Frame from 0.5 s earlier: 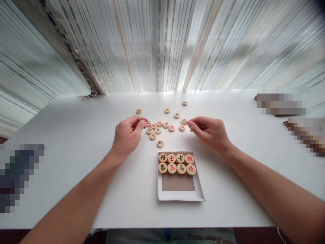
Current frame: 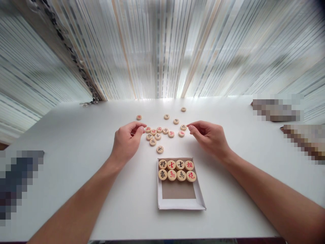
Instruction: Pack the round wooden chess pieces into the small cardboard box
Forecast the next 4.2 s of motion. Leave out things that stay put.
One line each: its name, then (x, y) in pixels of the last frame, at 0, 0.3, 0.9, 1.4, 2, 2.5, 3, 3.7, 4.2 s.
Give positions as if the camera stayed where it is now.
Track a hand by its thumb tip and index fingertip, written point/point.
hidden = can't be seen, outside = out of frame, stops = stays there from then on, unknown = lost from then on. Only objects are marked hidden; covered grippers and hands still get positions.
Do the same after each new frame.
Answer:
round wooden chess piece with red character: (148, 129) (148, 129) (148, 129) (148, 129) (148, 129) (148, 129) (148, 130) (148, 130) (137, 127)
left hand: (143, 127)/(147, 127) (142, 130)/(148, 129) (144, 131)/(149, 129) (144, 131)/(149, 129) (143, 131)/(148, 131) (145, 132)/(149, 131) (149, 134)/(152, 132) (144, 130)/(148, 129) (137, 125)/(140, 123)
right hand: (190, 127)/(187, 130) (189, 126)/(187, 128) (189, 128)/(187, 128) (188, 129)/(186, 129) (190, 128)/(186, 128) (191, 129)/(181, 122) (188, 132)/(184, 127) stops

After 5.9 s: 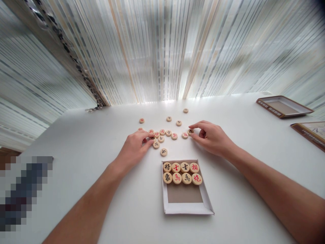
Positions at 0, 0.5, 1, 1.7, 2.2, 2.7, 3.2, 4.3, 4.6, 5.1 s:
round wooden chess piece with black 炮 character: (153, 139) (153, 138) (169, 145) (177, 149) stops
left hand: (154, 139)/(156, 137) (153, 140)/(154, 143) (170, 143)/(172, 145) (183, 152)/(183, 145) (183, 155)/(181, 147) (183, 156)/(181, 149) (183, 155)/(181, 148) (183, 156)/(180, 150) (184, 158)/(182, 148) (180, 150)/(182, 146)
right hand: (191, 133)/(189, 130) (191, 134)/(189, 131) (186, 135)/(183, 136) (175, 154)/(173, 145) (175, 158)/(176, 145) (176, 161)/(174, 145) (176, 159)/(174, 145) (176, 157)/(173, 149) (177, 158)/(173, 148) (178, 150)/(173, 151)

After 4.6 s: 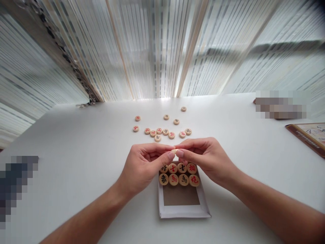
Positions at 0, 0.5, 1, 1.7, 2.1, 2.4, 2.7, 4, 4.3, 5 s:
left hand: (182, 160)/(180, 149) (178, 152)/(180, 147) (177, 153)/(175, 145) (183, 161)/(176, 148) (180, 161)/(182, 152) (184, 161)/(181, 150) (181, 153)/(177, 146) (176, 157)/(175, 147) (178, 159)/(174, 143) (177, 152)/(177, 140)
right hand: (174, 160)/(171, 148) (175, 151)/(170, 152) (177, 150)/(171, 142) (174, 163)/(171, 146) (174, 165)/(177, 154) (175, 153)/(176, 152) (176, 158)/(172, 145) (177, 157)/(176, 149) (177, 152)/(175, 142) (176, 157)/(172, 138)

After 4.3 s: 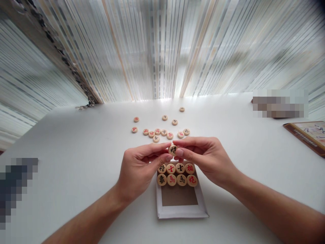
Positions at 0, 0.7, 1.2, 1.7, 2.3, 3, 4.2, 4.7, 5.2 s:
round wooden chess piece with black 炮 character: (173, 150) (172, 148) (174, 151) (175, 156) (175, 154) (173, 151) (171, 155) (173, 159) (166, 199)
left hand: (175, 160)/(172, 144) (174, 153)/(174, 141) (177, 160)/(175, 144) (178, 165)/(184, 149) (182, 166)/(182, 147) (173, 151)/(173, 145) (177, 151)/(166, 144) (178, 159)/(170, 149) (163, 148)/(166, 148)
right hand: (174, 153)/(172, 143) (173, 158)/(169, 138) (172, 152)/(176, 162) (169, 164)/(178, 163) (173, 164)/(174, 160) (171, 162)/(169, 156) (171, 161)/(170, 155) (173, 163)/(169, 155) (167, 201)/(165, 203)

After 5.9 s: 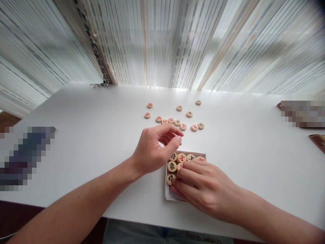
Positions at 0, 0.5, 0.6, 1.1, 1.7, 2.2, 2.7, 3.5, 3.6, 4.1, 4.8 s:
round wooden chess piece with black 炮 character: (201, 125) (201, 125) (201, 125) (201, 125) (201, 125) (199, 129) (191, 144) (191, 144) (192, 144) (190, 141) (194, 143)
left hand: (181, 138)/(183, 140) (180, 138)/(183, 139) (180, 138)/(183, 139) (176, 131)/(178, 133) (172, 127)/(174, 130) (182, 137)/(183, 137) (193, 146)/(194, 148) (198, 154)/(197, 143) (198, 153)/(197, 142) (191, 141)/(190, 133) (196, 152)/(193, 141)
right hand: (176, 182)/(182, 192) (173, 179)/(179, 186) (174, 178)/(179, 187) (179, 179)/(187, 188) (200, 128)/(194, 123) (194, 133)/(196, 126) (187, 153)/(190, 140) (190, 152)/(193, 143) (191, 152)/(193, 143) (194, 142)/(188, 131) (190, 155)/(187, 138)

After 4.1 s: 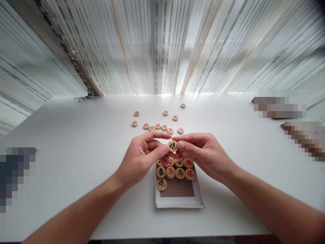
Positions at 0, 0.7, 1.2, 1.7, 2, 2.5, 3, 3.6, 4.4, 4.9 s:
round wooden chess piece with black 炮 character: (173, 146) (176, 147) (175, 149) (178, 149) (179, 149) (176, 150) (174, 147) (174, 144) (173, 142) (173, 141)
left hand: (173, 146)/(173, 138) (179, 156)/(176, 146) (180, 158)/(175, 146) (178, 155)/(178, 146) (180, 163)/(182, 150) (185, 166)/(178, 151) (179, 151)/(174, 144) (174, 151)/(173, 144) (177, 149)/(174, 137) (180, 149)/(178, 136)
right hand: (176, 147)/(171, 137) (173, 160)/(171, 143) (174, 145)/(170, 142) (172, 163)/(175, 149) (174, 162)/(178, 151) (173, 158)/(171, 145) (174, 158)/(169, 135) (174, 150)/(174, 141) (174, 146)/(168, 135) (177, 143)/(171, 135)

